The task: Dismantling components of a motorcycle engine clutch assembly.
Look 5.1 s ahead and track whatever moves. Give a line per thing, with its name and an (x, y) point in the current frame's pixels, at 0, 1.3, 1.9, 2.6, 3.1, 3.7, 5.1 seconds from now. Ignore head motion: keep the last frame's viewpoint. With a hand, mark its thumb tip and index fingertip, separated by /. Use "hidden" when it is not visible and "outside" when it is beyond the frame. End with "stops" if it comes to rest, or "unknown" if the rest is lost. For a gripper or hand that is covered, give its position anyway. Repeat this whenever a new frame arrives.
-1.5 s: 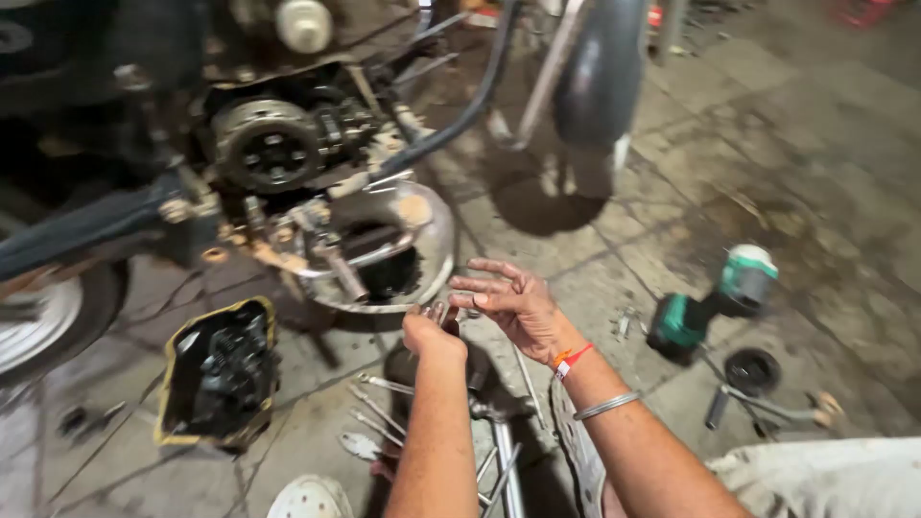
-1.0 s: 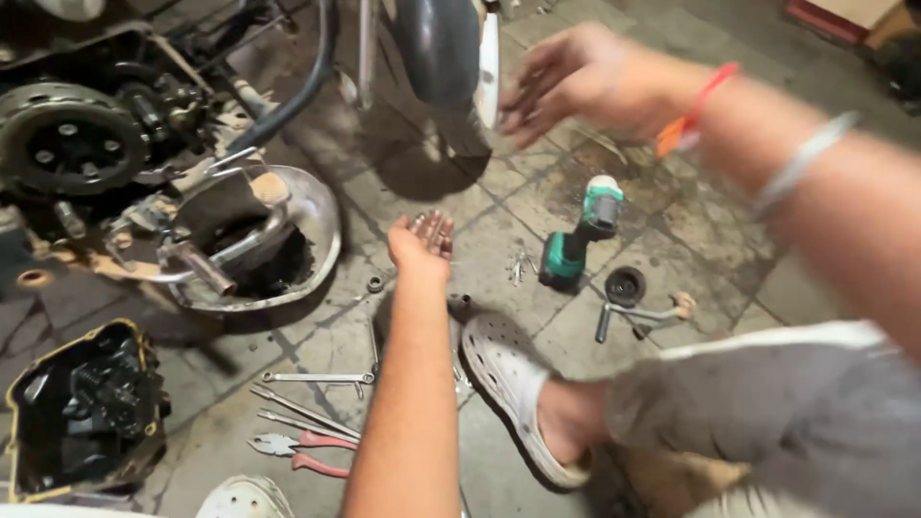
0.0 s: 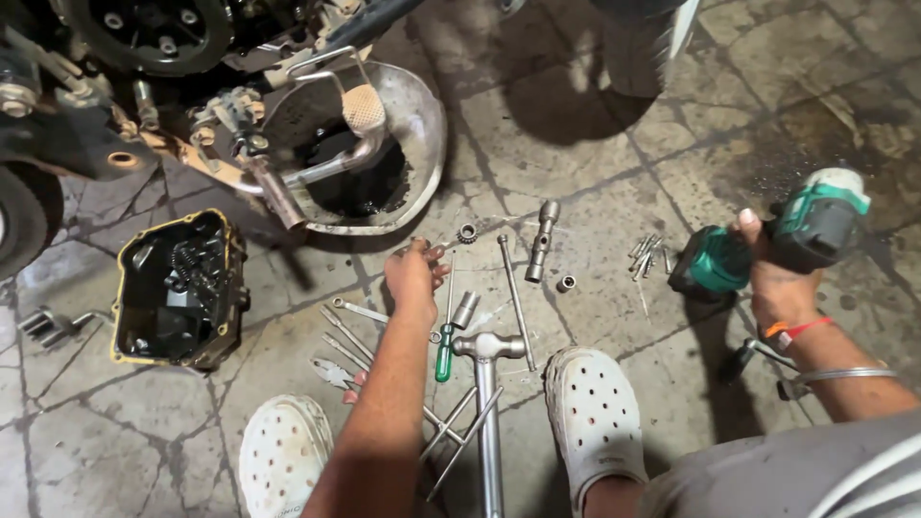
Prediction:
green cordless impact wrench: (777, 237) outside (311, 90) (292, 107) (267, 67) (308, 88) (247, 192)
deep steel socket: (465, 309) hidden outside outside outside outside (193, 52)
left hand: (419, 239)/(427, 247) outside outside outside outside outside (177, 44)/(187, 90)
right hand: (743, 218)/(758, 215) outside (258, 114)/(263, 86) (252, 145)/(254, 154) (230, 97)/(217, 82) (282, 141)/(278, 156) (196, 243)/(198, 228)

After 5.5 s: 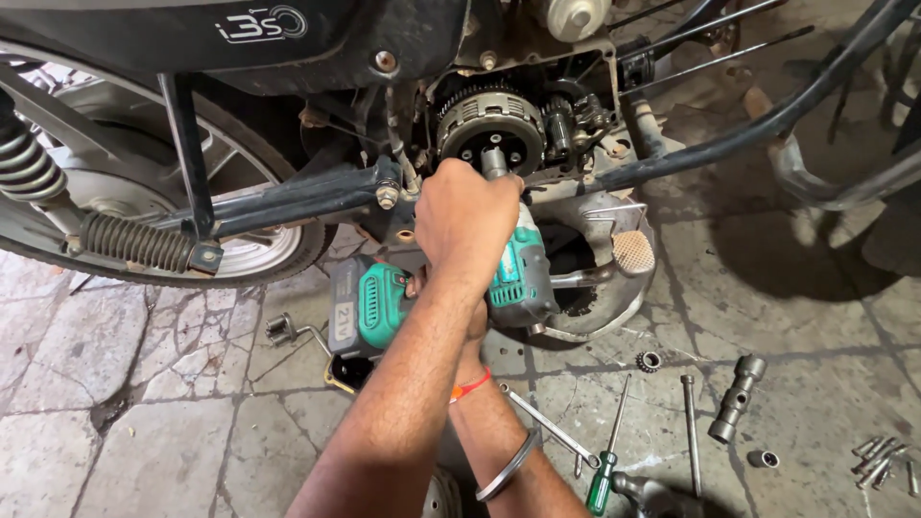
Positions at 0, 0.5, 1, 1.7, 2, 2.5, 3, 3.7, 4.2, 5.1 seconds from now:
green cordless impact wrench: (486, 282) (500, 278) (497, 279) (505, 280) (504, 280) (506, 279) (515, 282) stops
left hand: (514, 183)/(479, 192) (513, 175)/(485, 203) (512, 175)/(483, 192) (516, 179)/(485, 196) (516, 179)/(489, 200) (516, 178)/(487, 195) (520, 180)/(496, 198) (524, 183)/(493, 209) (528, 183)/(494, 208) (521, 178)/(504, 205)
right hand: (450, 287)/(434, 291) (454, 288)/(445, 274) (445, 280)/(426, 274) (455, 277)/(447, 260) (453, 276)/(441, 260) (456, 284)/(468, 260) (464, 290)/(479, 264) (465, 286)/(476, 259) (466, 288)/(484, 257) (459, 298)/(466, 290)

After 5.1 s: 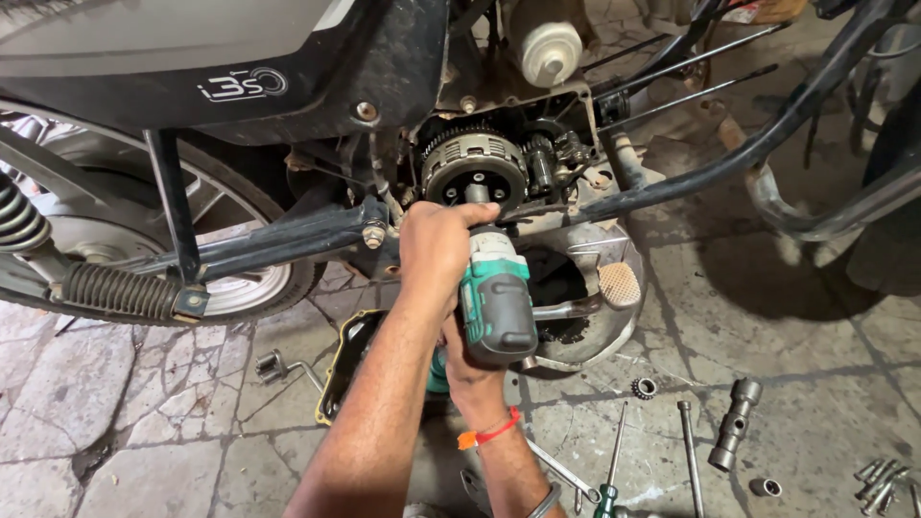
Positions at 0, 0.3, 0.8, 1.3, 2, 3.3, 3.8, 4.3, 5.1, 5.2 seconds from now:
green cordless impact wrench: (492, 302) (494, 303) (493, 300) (490, 276) (487, 289) (495, 298) (483, 319) (582, 385) outside outside
deep steel socket: (476, 194) (475, 197) (479, 196) (479, 192) (483, 196) (482, 208) (475, 221) (555, 250) outside outside
left hand: (491, 205)/(477, 230) (493, 211)/(468, 239) (485, 200)/(470, 241) (515, 242)/(466, 222) (551, 285)/(515, 243) (483, 183)/(485, 189) (476, 188)/(473, 207) (581, 172)/(589, 189) (548, 244)/(540, 253) (534, 235)/(529, 254)
right hand: (441, 320)/(448, 312) (445, 317)/(458, 291) (449, 313)/(457, 288) (451, 305)/(450, 277) (480, 298)/(459, 271) (447, 317)/(454, 296) (441, 333)/(459, 309) (525, 380)/(524, 369) (907, 376)/(918, 370) (889, 372)/(891, 376)

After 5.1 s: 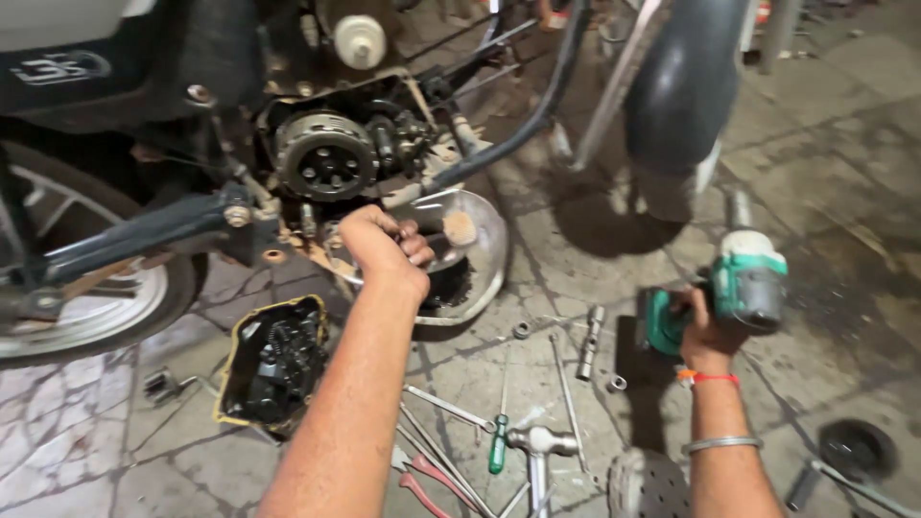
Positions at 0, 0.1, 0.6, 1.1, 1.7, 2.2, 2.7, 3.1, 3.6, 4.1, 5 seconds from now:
green cordless impact wrench: (724, 295) (712, 294) (681, 308) (692, 322) (686, 314) stops
deep steel socket: (737, 210) (732, 219) (699, 237) (710, 247) stops
left hand: (388, 221)/(385, 231) (376, 216)/(376, 233) (335, 167)/(343, 187) (347, 164)/(352, 183) (349, 167)/(347, 189) (346, 166)/(350, 188) (344, 165)/(341, 176) (341, 165)/(345, 177) (326, 197)/(335, 210) (327, 197)/(342, 190) (320, 170)/(329, 180)
right hand: (689, 289)/(696, 283) (685, 291)/(688, 294) (668, 314)/(674, 314) (660, 329)/(735, 349) (663, 340)/(728, 358) (664, 340)/(731, 360) (674, 343)/(743, 368) (682, 347)/(752, 362) (684, 338)/(749, 343) (369, 197)/(369, 185) (368, 183)/(359, 164)

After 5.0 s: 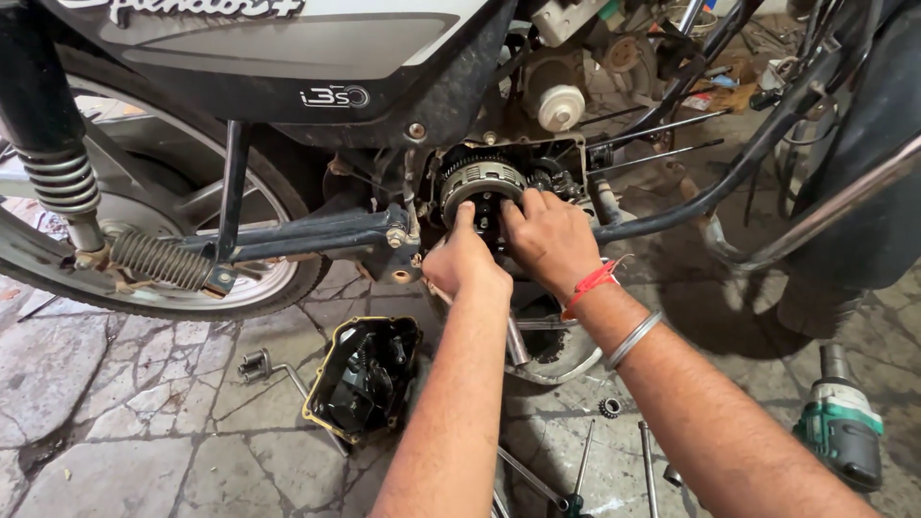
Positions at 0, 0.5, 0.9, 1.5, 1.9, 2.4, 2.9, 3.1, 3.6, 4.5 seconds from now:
round clutch hub and plate pack: (484, 201) (486, 201) (487, 206) (508, 204) (494, 222) (495, 242) (507, 254) (508, 253) (481, 261) (389, 350)
left hand: (468, 204)/(469, 213) (468, 204)/(464, 205) (468, 210)/(466, 213) (471, 198)/(482, 196) (441, 221)/(473, 188) (443, 249)/(479, 209) (462, 240)/(498, 204) (460, 246)/(499, 206) (429, 247)/(465, 214) (373, 338)/(376, 337)
right hand: (511, 225)/(508, 207) (512, 227)/(512, 211) (512, 229)/(518, 224) (537, 245)/(536, 231) (530, 268)/(550, 211) (537, 317)/(522, 243) (531, 273)/(540, 250) (538, 270)/(545, 244) (668, 229)/(650, 234) (381, 365)/(388, 367)

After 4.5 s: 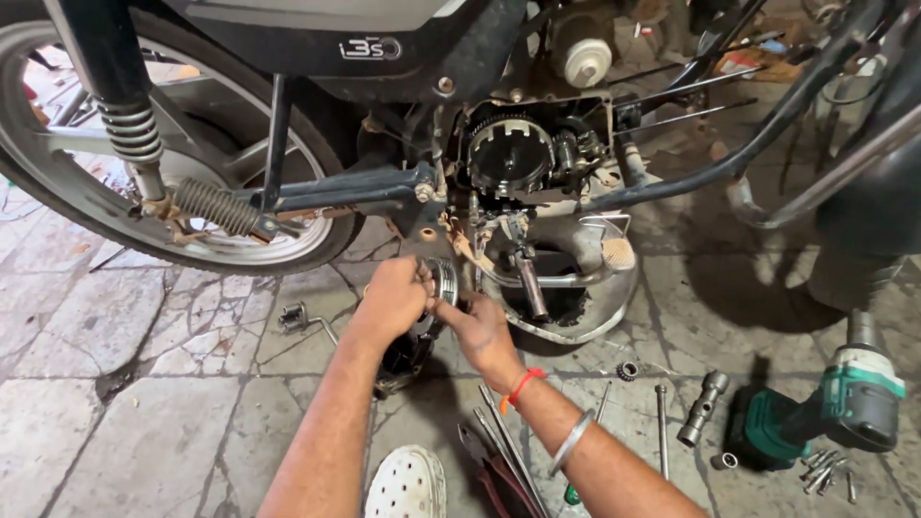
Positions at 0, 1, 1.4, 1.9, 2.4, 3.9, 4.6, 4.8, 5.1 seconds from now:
round clutch hub and plate pack: (437, 292) (390, 302) stops
left hand: (421, 284)/(423, 283) (388, 303)/(380, 306) (420, 234)/(426, 253) (461, 201)/(463, 224) (455, 211)/(462, 226) (447, 246)/(470, 221) (442, 261)/(453, 278) (445, 252)/(456, 270) (441, 243)/(455, 252)
right hand: (432, 303)/(436, 308) (498, 190)/(515, 189) (497, 157)/(523, 160) (498, 164)/(525, 160) (495, 167)/(526, 164) (455, 236)/(452, 232) (492, 166)/(507, 147) stops

